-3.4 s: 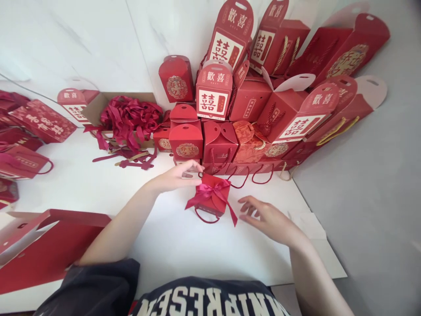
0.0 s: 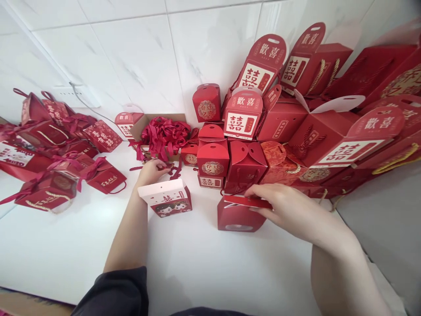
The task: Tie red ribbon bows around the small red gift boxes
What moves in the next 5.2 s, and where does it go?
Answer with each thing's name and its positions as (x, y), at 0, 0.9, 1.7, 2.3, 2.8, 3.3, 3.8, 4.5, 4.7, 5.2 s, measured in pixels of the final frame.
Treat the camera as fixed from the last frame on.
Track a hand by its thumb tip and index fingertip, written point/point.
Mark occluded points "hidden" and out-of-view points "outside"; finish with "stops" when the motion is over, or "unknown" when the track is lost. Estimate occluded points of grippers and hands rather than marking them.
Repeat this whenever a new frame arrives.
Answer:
gift box with cartoon wedding couple: (168, 198) (168, 198) (168, 198) (192, 199) (188, 204) (183, 203) (188, 200) (190, 195) stops
plain red folding gift box: (241, 213) (265, 209) stops
gold handle strap: hidden (157, 170) (187, 157) (192, 221) (193, 212) (193, 233) (197, 227) (197, 215) (193, 214) (206, 216)
left hand: (171, 170)/(166, 169) (156, 167)/(156, 172) (166, 187)/(165, 167) (189, 191)/(185, 188) (189, 179)/(191, 182) (187, 183)/(193, 183) (188, 184)/(193, 180) (189, 182)/(193, 177) (189, 182)/(193, 178) (190, 182)/(196, 179)
right hand: (258, 204)/(247, 201) (187, 189)/(184, 179) (188, 191)/(194, 188) (199, 193)/(190, 197) (203, 185)/(198, 190) (200, 188)/(200, 191) (205, 184)/(199, 188) (204, 181)/(199, 184) (204, 182)/(200, 184) (202, 186)/(196, 185)

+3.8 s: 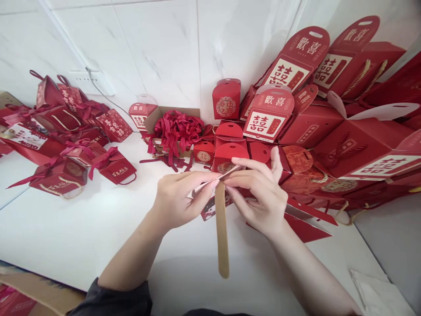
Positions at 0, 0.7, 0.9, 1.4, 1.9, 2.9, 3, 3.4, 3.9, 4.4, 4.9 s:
gift box with cartoon wedding couple: (212, 200) (215, 196) (215, 194) (215, 196) (211, 212) (217, 256) (217, 254) (222, 240) (225, 238) (227, 237) (229, 239)
gold handle strap: (222, 230) (223, 218) (218, 216) (233, 219) (246, 234) (218, 194) (219, 195) (218, 199) (214, 207) (218, 204) (221, 209)
left hand: (213, 183)/(220, 180) (214, 181)/(220, 177) (215, 181)/(221, 177) (215, 182)/(223, 179) (217, 194)/(220, 184) (211, 228)/(198, 210) (214, 227)/(203, 211) (218, 222)/(207, 208) (215, 212)/(201, 207) (216, 221)/(204, 210) (214, 224)/(205, 210)
right hand: (230, 185)/(225, 189) (231, 181)/(228, 185) (230, 182)/(229, 185) (227, 187)/(225, 186) (227, 189)/(228, 187) (226, 191)/(222, 197) (226, 199)/(221, 212) (228, 206)/(223, 219) (230, 213)/(221, 213) (228, 213)/(226, 212) (226, 217)/(226, 213)

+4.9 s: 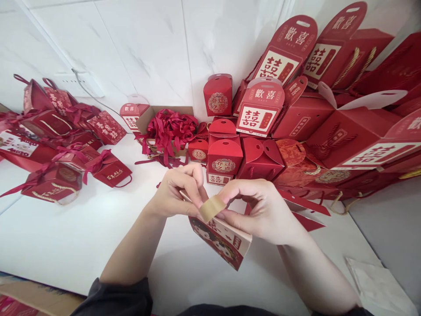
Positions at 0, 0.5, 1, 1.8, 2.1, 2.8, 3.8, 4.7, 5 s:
gift box with cartoon wedding couple: (220, 237) (219, 232) (218, 232) (225, 230) (227, 230) (223, 257) (201, 204) (206, 201) (206, 202)
gold handle strap: (212, 207) (211, 205) (210, 195) (211, 211) (210, 215) (204, 238) (200, 176) (207, 174) (205, 178)
left hand: (205, 223)/(196, 210) (203, 218)/(196, 208) (205, 216)/(197, 204) (207, 219)/(199, 212) (208, 222)/(200, 213) (208, 240)/(201, 217) (202, 186)/(204, 190) (204, 185)/(203, 191) (201, 187)/(202, 191)
right hand: (217, 215)/(217, 212) (212, 212)/(220, 208) (217, 207)/(220, 204) (216, 210)/(218, 207) (217, 213)/(218, 211) (219, 231)/(216, 233) (208, 186)/(207, 186) (209, 182)/(213, 188) (206, 190)/(211, 187)

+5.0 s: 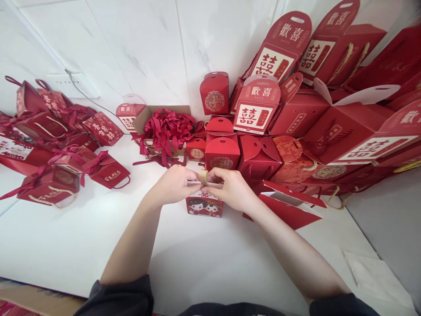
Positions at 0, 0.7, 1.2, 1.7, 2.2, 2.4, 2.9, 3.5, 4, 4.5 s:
gift box with cartoon wedding couple: (205, 201) (206, 202) (204, 203) (207, 200) (205, 202) (206, 203) (205, 204) (207, 205) (109, 202) (71, 193)
gold handle strap: (203, 177) (206, 175) (202, 179) (210, 172) (207, 174) (207, 177) (206, 178) (207, 182) (83, 182) (36, 181)
left hand: (199, 186)/(201, 190) (205, 185)/(205, 186) (202, 190)/(202, 187) (207, 185)/(200, 190) (204, 186)/(199, 189) (205, 187)/(198, 190) (207, 189)/(198, 189) (206, 190)/(200, 190) (105, 190)/(93, 199) (72, 174)/(36, 174)
right hand: (205, 189)/(210, 186) (215, 183)/(212, 178) (216, 185)/(209, 184) (209, 178)/(213, 182) (206, 184)/(213, 187) (207, 185)/(210, 189) (210, 183)/(206, 185) (211, 178)/(207, 188) (228, 182)/(222, 187) (243, 174)/(237, 179)

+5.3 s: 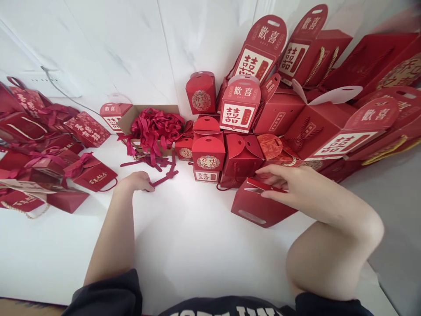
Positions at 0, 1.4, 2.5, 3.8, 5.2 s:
plain red folding gift box: (263, 204) (216, 210) stops
red handle strap: (163, 179) (225, 158) (194, 174) (201, 173) (201, 148)
left hand: (154, 191)/(149, 189) (197, 190)/(195, 178) (201, 187)/(195, 169) (194, 184)/(201, 175) (196, 184)/(201, 174)
right hand: (263, 190)/(258, 175) (205, 177)/(206, 179) (210, 183)/(200, 180) (207, 183)/(201, 181) (210, 185)/(208, 179)

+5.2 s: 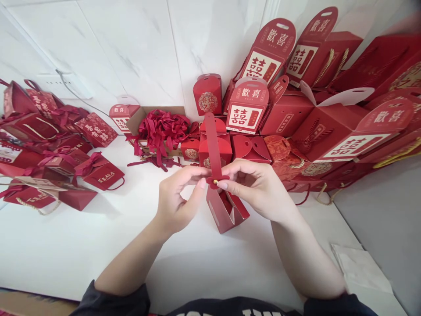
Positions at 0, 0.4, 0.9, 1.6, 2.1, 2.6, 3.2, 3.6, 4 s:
plain red folding gift box: (227, 209) (227, 209) (228, 200) (211, 199) (208, 194) (209, 197) (196, 199) (193, 195) (195, 203)
red handle strap: (212, 147) (212, 147) (239, 151) (222, 151) (214, 191) (216, 179) (234, 215) (234, 212) (231, 215)
left hand: (205, 183)/(210, 173) (210, 187)/(211, 180) (243, 231)/(220, 197) (202, 196)/(196, 199) (197, 189)/(203, 172) (201, 187)/(202, 192) (195, 175)/(196, 178) (194, 180)/(197, 181) (196, 185)/(200, 185)
right hand: (220, 184)/(218, 178) (217, 186)/(218, 182) (235, 175)/(231, 173) (222, 172)/(219, 172) (214, 174)/(208, 170) (215, 174)/(210, 170) (219, 181)/(212, 184) (214, 187)/(210, 190) (217, 186)/(210, 189)

